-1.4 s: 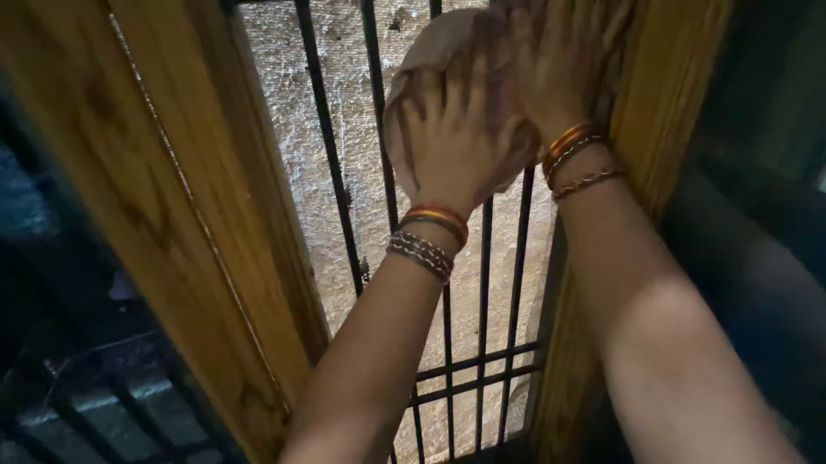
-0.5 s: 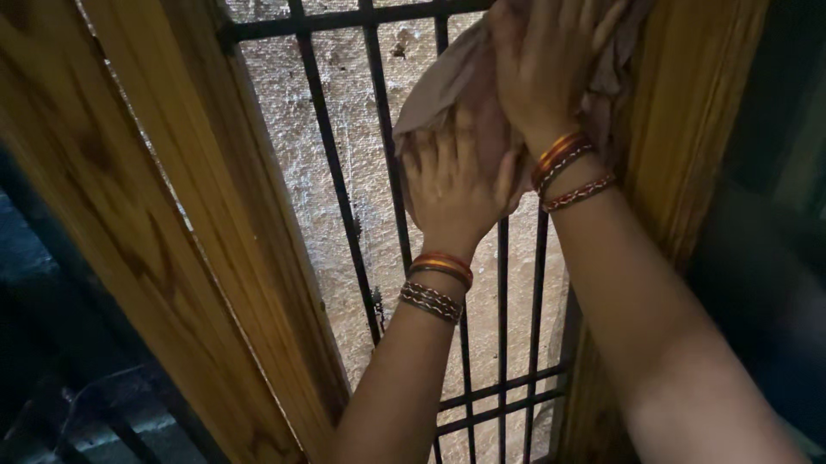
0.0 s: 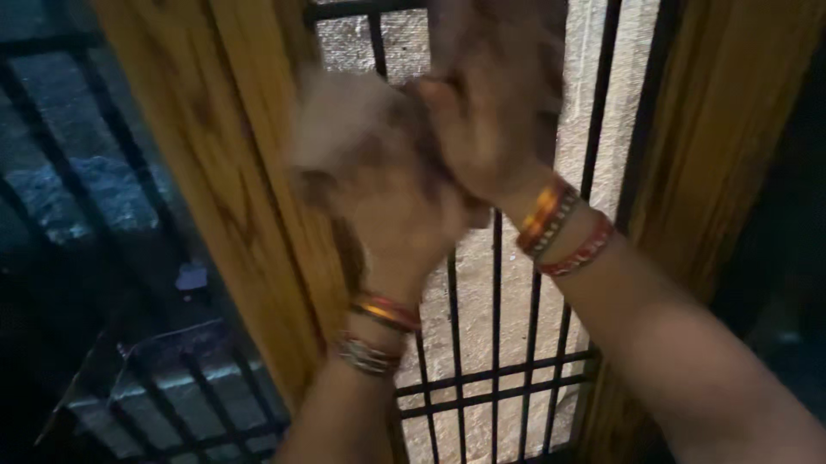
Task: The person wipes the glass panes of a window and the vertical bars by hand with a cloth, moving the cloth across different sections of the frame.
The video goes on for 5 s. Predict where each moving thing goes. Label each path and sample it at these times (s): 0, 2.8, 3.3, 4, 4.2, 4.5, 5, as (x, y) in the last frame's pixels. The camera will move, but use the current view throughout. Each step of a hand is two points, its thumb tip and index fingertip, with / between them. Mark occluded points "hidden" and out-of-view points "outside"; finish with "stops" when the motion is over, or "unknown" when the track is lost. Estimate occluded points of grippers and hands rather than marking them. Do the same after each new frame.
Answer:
pinkish-brown cloth: (419, 110) (439, 13) (424, 29) (457, 369) (456, 361) (465, 409) (451, 324)
left hand: (450, 162)/(393, 94) (428, 12)/outside (439, 62)/outside (452, 392)/(444, 361) (450, 390)/(439, 361) (445, 448)/(441, 410) (460, 353)/(439, 333)
right hand: (429, 91)/(431, 60) outside (455, 12)/outside (469, 373)/(461, 335) (467, 389)/(471, 379) (495, 430)/(486, 411) (452, 345)/(456, 310)

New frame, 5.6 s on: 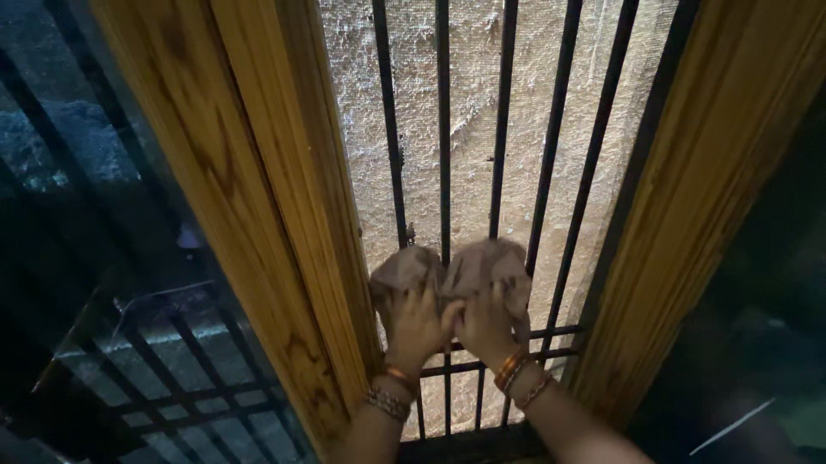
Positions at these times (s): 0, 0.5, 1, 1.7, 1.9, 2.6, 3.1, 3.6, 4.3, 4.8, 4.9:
pinkish-brown cloth: (452, 280) (452, 346) (497, 343) (464, 364) (445, 370) (452, 370) (455, 362) (466, 370) (473, 372) stops
left hand: (460, 305)/(427, 270) (442, 370)/(432, 351) (480, 385)/(470, 343) (434, 410)/(424, 380) (441, 412)/(433, 386) (448, 413)/(445, 385) (439, 405)/(439, 391) (428, 407)/(418, 373) (418, 402)/(420, 370) stops
right hand: (455, 310)/(462, 290) (446, 383)/(455, 347) (511, 352)/(535, 326) (470, 381)/(499, 364) (440, 406)/(449, 391) (448, 412)/(463, 380) (457, 399)/(460, 376) (490, 393)/(507, 383) (510, 384)/(523, 370) (512, 386)/(523, 368) (508, 374)/(521, 357)

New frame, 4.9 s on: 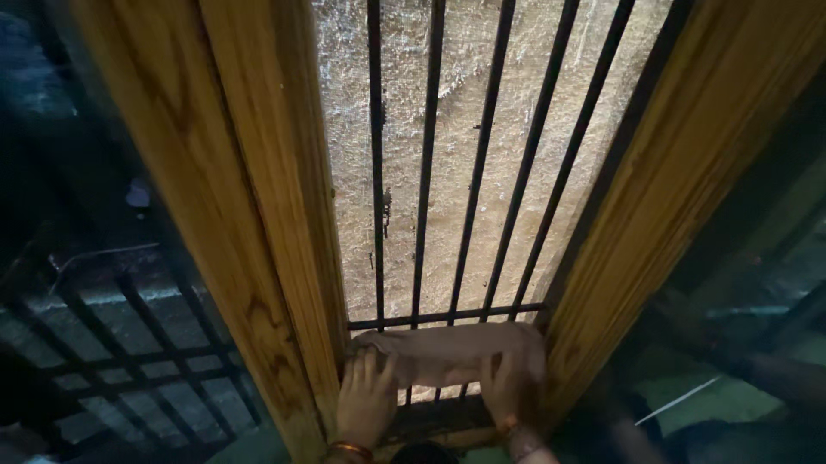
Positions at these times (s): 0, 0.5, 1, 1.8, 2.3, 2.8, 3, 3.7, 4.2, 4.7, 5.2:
pinkish-brown cloth: (447, 353) (447, 360) (443, 356) (432, 330) (448, 335) (444, 341) (433, 322) (431, 312) (445, 333) (443, 333) (450, 328)
left hand: (392, 385)/(390, 352) (396, 380)/(392, 348) (403, 384)/(394, 347) (395, 383)/(395, 349) (394, 381)/(401, 340) (415, 371)/(395, 332) (423, 345)/(408, 304) (397, 324)/(392, 280) (400, 372)/(406, 323) (402, 362)/(399, 321) (406, 364)/(400, 317)
right hand: (480, 357)/(493, 342) (493, 343)/(511, 336) (479, 349)/(509, 335) (390, 369)/(400, 329) (416, 351)/(426, 341) (447, 328)/(465, 307) (428, 335)/(442, 303) (437, 306)/(450, 274) (469, 325)/(485, 315) (448, 337)/(468, 316) (495, 317)/(524, 303)

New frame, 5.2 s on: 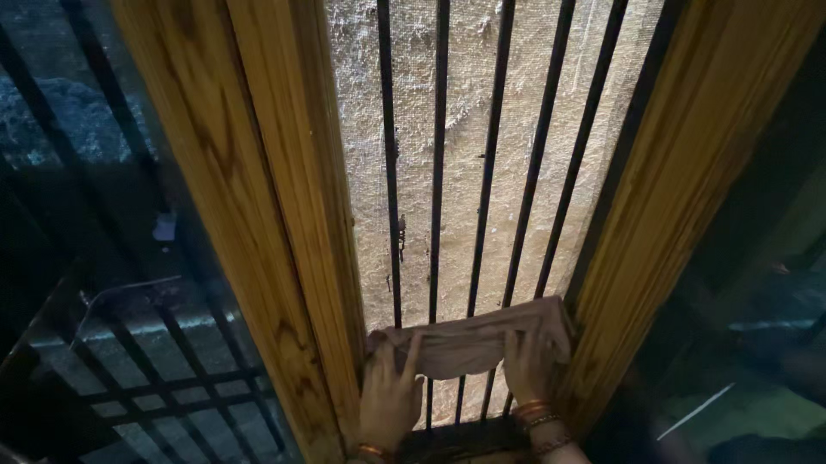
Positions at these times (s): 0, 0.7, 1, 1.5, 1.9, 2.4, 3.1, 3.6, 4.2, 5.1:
pinkish-brown cloth: (465, 344) (506, 310) (480, 343) (468, 359) (445, 358) (428, 333) (424, 190) (433, 365) (451, 374) (443, 420)
left hand: (421, 380)/(415, 333) (448, 381)/(440, 346) (447, 390)/(421, 352) (431, 403)/(415, 366) (437, 375)/(429, 364) (416, 365)/(413, 336) (403, 212)/(403, 183) (412, 419)/(413, 391) (418, 406)/(413, 375) (423, 425)/(411, 389)
right hand: (509, 332)/(538, 318) (582, 261)/(593, 240) (550, 301)/(555, 284) (469, 375)/(477, 363) (447, 357)/(457, 355) (428, 354)/(432, 313) (423, 200)/(431, 149) (431, 400)/(428, 372) (476, 382)/(481, 374) (464, 396)/(467, 387)

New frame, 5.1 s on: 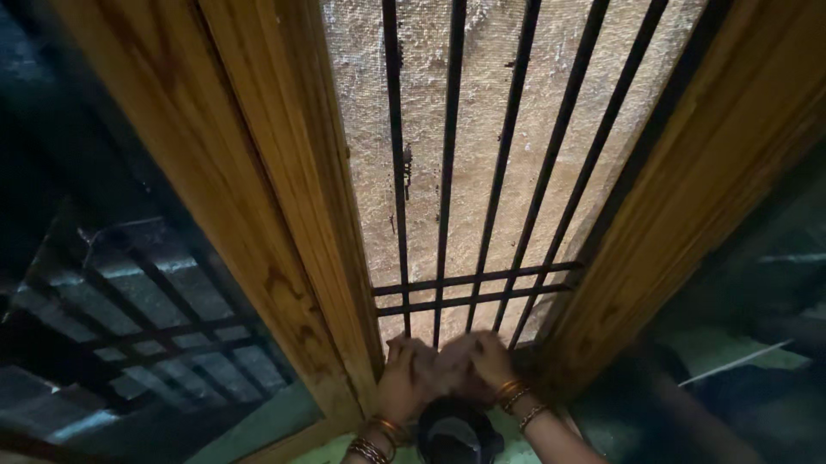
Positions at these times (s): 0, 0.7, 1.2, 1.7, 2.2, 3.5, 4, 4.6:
pinkish-brown cloth: (447, 367) (445, 361) (441, 373) (438, 376) (489, 329) (483, 359) (479, 377) (431, 303)
left hand: (427, 372)/(414, 338) (424, 356)/(423, 336) (432, 351)/(430, 335) (432, 359)/(433, 349) (480, 336)/(471, 312) (471, 350)/(468, 329) (465, 362)/(463, 346) (424, 342)/(414, 307)
right hand: (468, 345)/(472, 335) (470, 354)/(464, 344) (442, 352)/(432, 340) (442, 361)/(432, 347) (505, 318)/(510, 312) (499, 332)/(493, 332) (497, 352)/(493, 353) (437, 329)/(431, 295)

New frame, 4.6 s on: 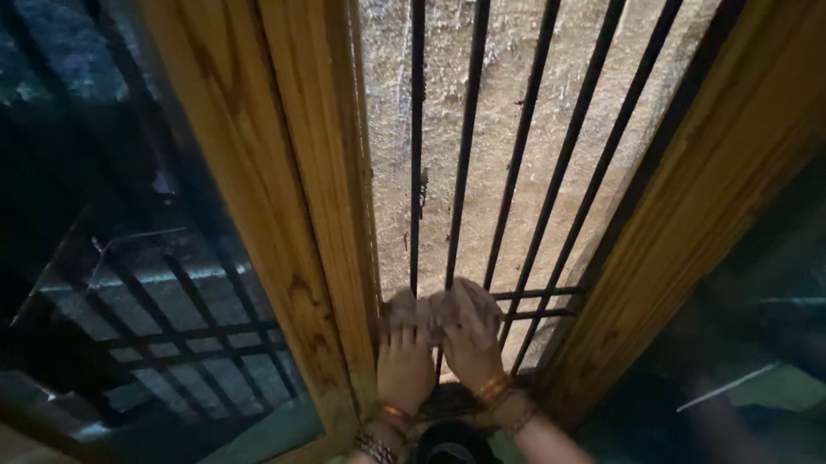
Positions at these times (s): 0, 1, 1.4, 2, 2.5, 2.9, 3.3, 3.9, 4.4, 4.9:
pinkish-brown cloth: (439, 312) (470, 339) (461, 319) (448, 321) (439, 205) (451, 148) (445, 25) (433, 237) (471, 304) (463, 298)
left hand: (431, 349)/(422, 316) (442, 378)/(422, 348) (437, 343)/(421, 328) (436, 352)/(426, 334) (413, 202)/(390, 172) (423, 157)/(421, 107) (427, 76)/(426, 30) (433, 198)/(427, 158) (443, 291)/(432, 261) (446, 272)/(441, 262)
right hand: (444, 336)/(438, 304) (511, 349)/(512, 332) (461, 329)/(494, 290) (453, 340)/(463, 313) (456, 179)/(460, 167) (483, 113)/(484, 81) outside (436, 239)/(440, 212) (508, 262)/(518, 236) (486, 263)/(493, 251)

